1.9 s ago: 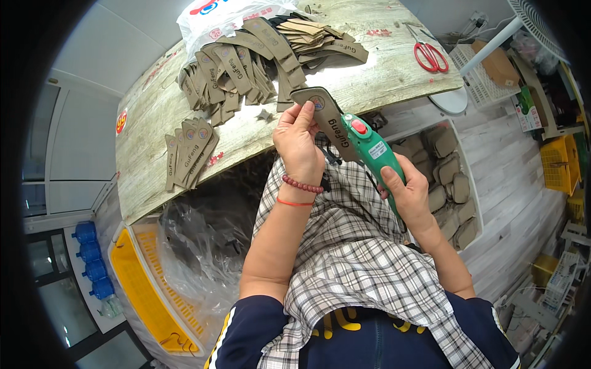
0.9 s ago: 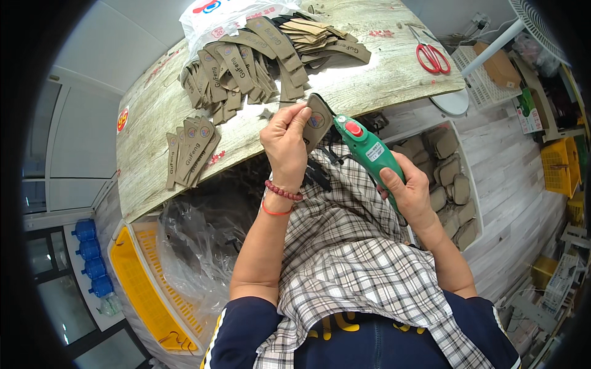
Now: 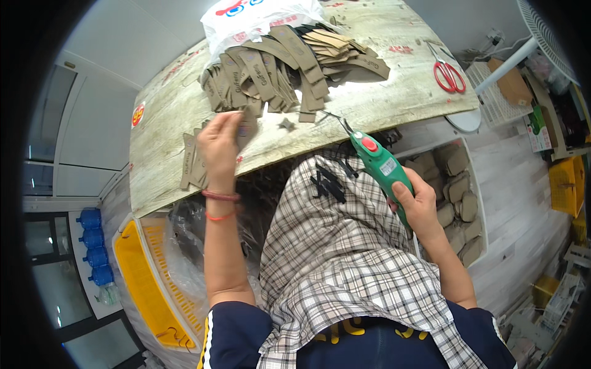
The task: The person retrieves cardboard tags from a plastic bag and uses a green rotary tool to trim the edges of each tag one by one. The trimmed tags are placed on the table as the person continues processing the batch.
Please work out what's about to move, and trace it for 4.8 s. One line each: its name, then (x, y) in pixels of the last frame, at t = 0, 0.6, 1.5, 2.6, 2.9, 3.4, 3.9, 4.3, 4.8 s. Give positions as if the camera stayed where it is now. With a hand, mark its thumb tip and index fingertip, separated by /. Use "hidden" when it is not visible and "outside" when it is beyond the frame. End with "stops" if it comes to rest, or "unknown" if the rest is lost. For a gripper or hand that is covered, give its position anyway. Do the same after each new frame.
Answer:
green electric trimming tool: (385, 169) (381, 168) (393, 165) (395, 168) (397, 167) (393, 169) (389, 164) stops
brown GuFeng tag: (240, 132) (214, 142) (214, 142) (214, 142) (214, 142) (214, 142) (214, 142) hidden hidden
brown GuFeng tag: hidden (242, 65) (349, 128) (356, 137) (356, 146) (338, 136) (327, 143) (217, 153) (217, 153)
left hand: (237, 117)/(243, 113) (250, 58)/(238, 61) (334, 111)/(335, 110) (342, 119)/(340, 119) (345, 125)/(346, 121) (335, 118)/(338, 113) (321, 127)/(324, 124) (228, 91)/(217, 89) (240, 70)/(246, 69)
right hand: (394, 182)/(389, 171) (389, 180)/(387, 171) (400, 177)/(397, 166) (402, 183)/(399, 170) (405, 180)/(401, 168) (401, 182)/(396, 170) (398, 175)/(393, 164) (392, 178)/(390, 168) (392, 175)/(388, 165)

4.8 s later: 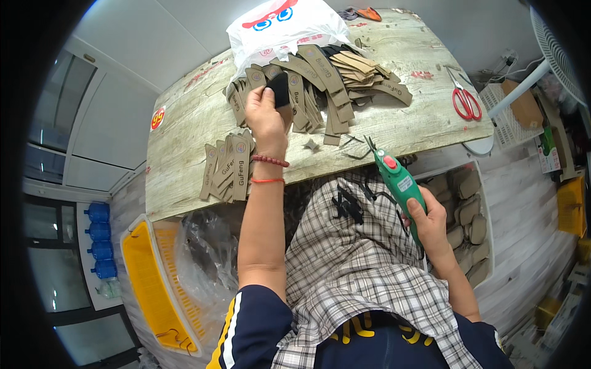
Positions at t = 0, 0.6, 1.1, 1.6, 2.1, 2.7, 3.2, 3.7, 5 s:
green electric trimming tool: (403, 186) (409, 195) (400, 202) (407, 204) (414, 200) (411, 202) (404, 198) (394, 199) (396, 188)
brown GuFeng tag: (279, 95) (352, 176) (352, 162) (371, 161) (377, 175) (364, 168) (300, 162) (343, 176) (208, 161)
left hand: (268, 88)/(274, 86) (356, 160)/(363, 147) (342, 143)/(345, 139) (356, 146)/(354, 146) (367, 157)/(368, 155) (360, 152)/(361, 149) (298, 148)/(300, 149) (337, 160)/(342, 164) (245, 103)/(238, 106)
right hand: (410, 199)/(405, 189) (416, 208)/(411, 199) (407, 217)/(405, 205) (414, 218)/(409, 206) (420, 213)/(414, 202) (418, 217)/(411, 203) (411, 211)/(405, 199) (402, 213)/(398, 200) (402, 200)/(399, 191)

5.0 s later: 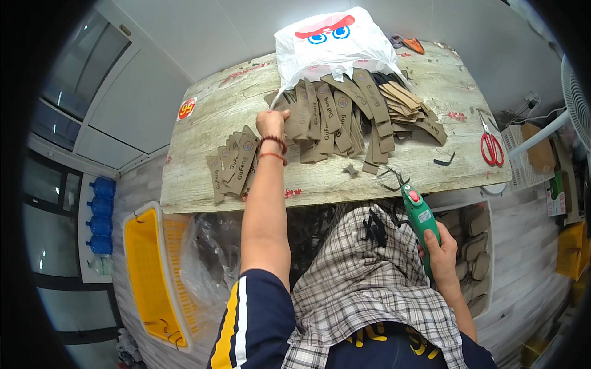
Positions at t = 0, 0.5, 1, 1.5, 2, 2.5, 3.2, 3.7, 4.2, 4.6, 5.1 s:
green electric trimming tool: (422, 220) (415, 216) (422, 229) (431, 230) (426, 233) (425, 228) (419, 222) (419, 218) (432, 228) stops
brown GuFeng tag: (283, 108) (350, 169) (390, 185) (400, 202) (381, 193) (381, 200) (256, 172) stops
brown GuFeng tag: hidden (307, 122) (307, 122) (307, 122) (307, 122) (307, 122) (300, 118) (366, 174) (399, 190) (393, 202) (386, 192)
left hand: (288, 112)/(279, 113) (352, 167)/(350, 157) (376, 165)/(376, 164) (393, 182)/(392, 182) (379, 178)/(382, 172) (381, 191)/(383, 186) (293, 114)/(287, 121) (353, 151)/(353, 150) (395, 171)/(395, 173) (395, 182)/(396, 182) (389, 180)/(391, 177)
right hand: (427, 231)/(424, 222) (420, 230)/(418, 220) (427, 244)/(425, 229) (435, 245)/(432, 230) (433, 248)/(428, 233) (431, 243)/(427, 227) (424, 236)/(421, 223) (425, 233)/(424, 220) (437, 241)/(433, 228) (439, 242)/(434, 228) (436, 245)/(431, 232)

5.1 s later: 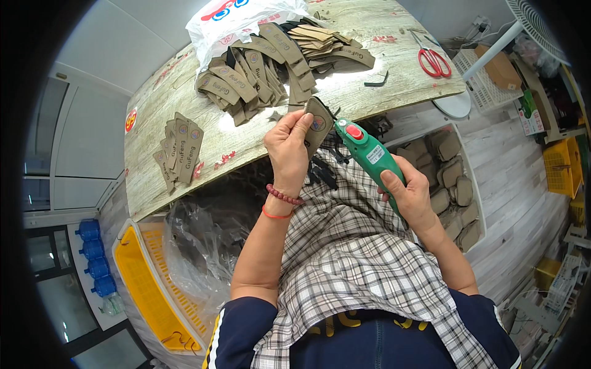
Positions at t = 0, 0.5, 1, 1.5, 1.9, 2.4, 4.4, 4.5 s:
brown GuFeng tag: (314, 131) (314, 141) (320, 139) (316, 139) (320, 141) (329, 137) (197, 148) (197, 148)
left hand: (309, 116)/(312, 113) (314, 127)/(315, 128) (315, 121)/(314, 116) (313, 120)/(313, 115) (318, 121)/(319, 117) (318, 117)/(318, 116) (311, 97)/(310, 98) (313, 97)/(311, 99)

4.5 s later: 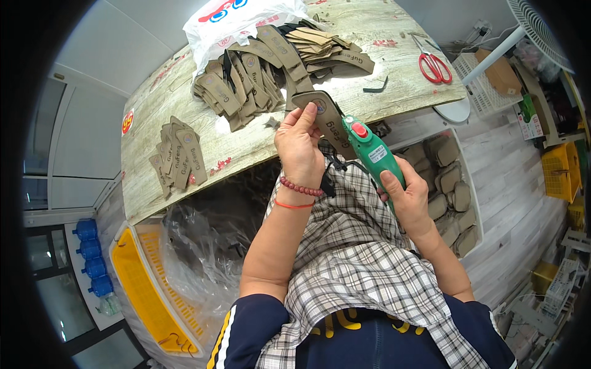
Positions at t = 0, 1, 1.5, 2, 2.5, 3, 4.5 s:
green electric trimming tool: (377, 158) (381, 158) (378, 163) (370, 158) (369, 157) (364, 155) (371, 167)
brown GuFeng tag: (328, 122) (338, 136) (316, 129) (316, 145) (195, 156) stops
brown GuFeng tag: hidden hidden hidden hidden hidden (219, 95) (315, 128)
left hand: (311, 104)/(309, 106) (323, 116)/(322, 114) (311, 111)/(315, 106) (312, 127)/(316, 125) (205, 94)/(197, 101) (226, 89)/(223, 93) (288, 108)/(287, 107)
right hand: (383, 172)/(381, 158) (389, 173)/(385, 159) (388, 177)/(382, 164) (382, 172)/(377, 159) (377, 171)/(374, 160) (370, 167)/(367, 157) (379, 184)/(380, 167)

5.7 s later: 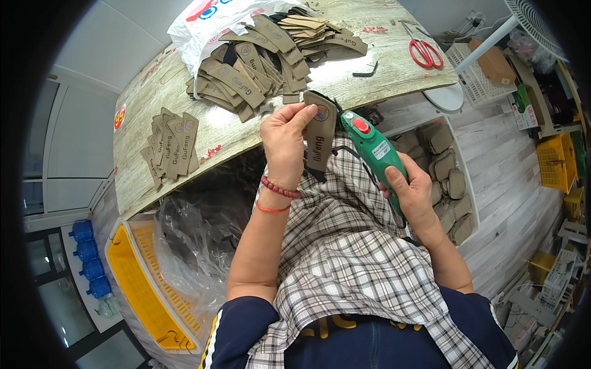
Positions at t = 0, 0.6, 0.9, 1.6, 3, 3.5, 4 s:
green electric trimming tool: (380, 153) (375, 152) (367, 147) (361, 146) (377, 146) (376, 147) (382, 140)
brown GuFeng tag: (319, 133) (316, 132) (262, 129) (185, 147) stops
brown GuFeng tag: hidden hidden hidden (226, 82) (317, 124) (315, 122) (300, 122)
left hand: (312, 108)/(313, 106) (318, 116)/(318, 112) (259, 114)/(262, 112) (225, 74)/(211, 76) (309, 100)/(309, 97) (313, 104)/(315, 99) (302, 98)/(304, 96)
right hand: (388, 167)/(382, 155) (384, 165)/(377, 154) (375, 161)/(370, 149) (369, 158)/(365, 150) (386, 161)/(381, 150) (385, 162)/(379, 150) (389, 155)/(382, 148)

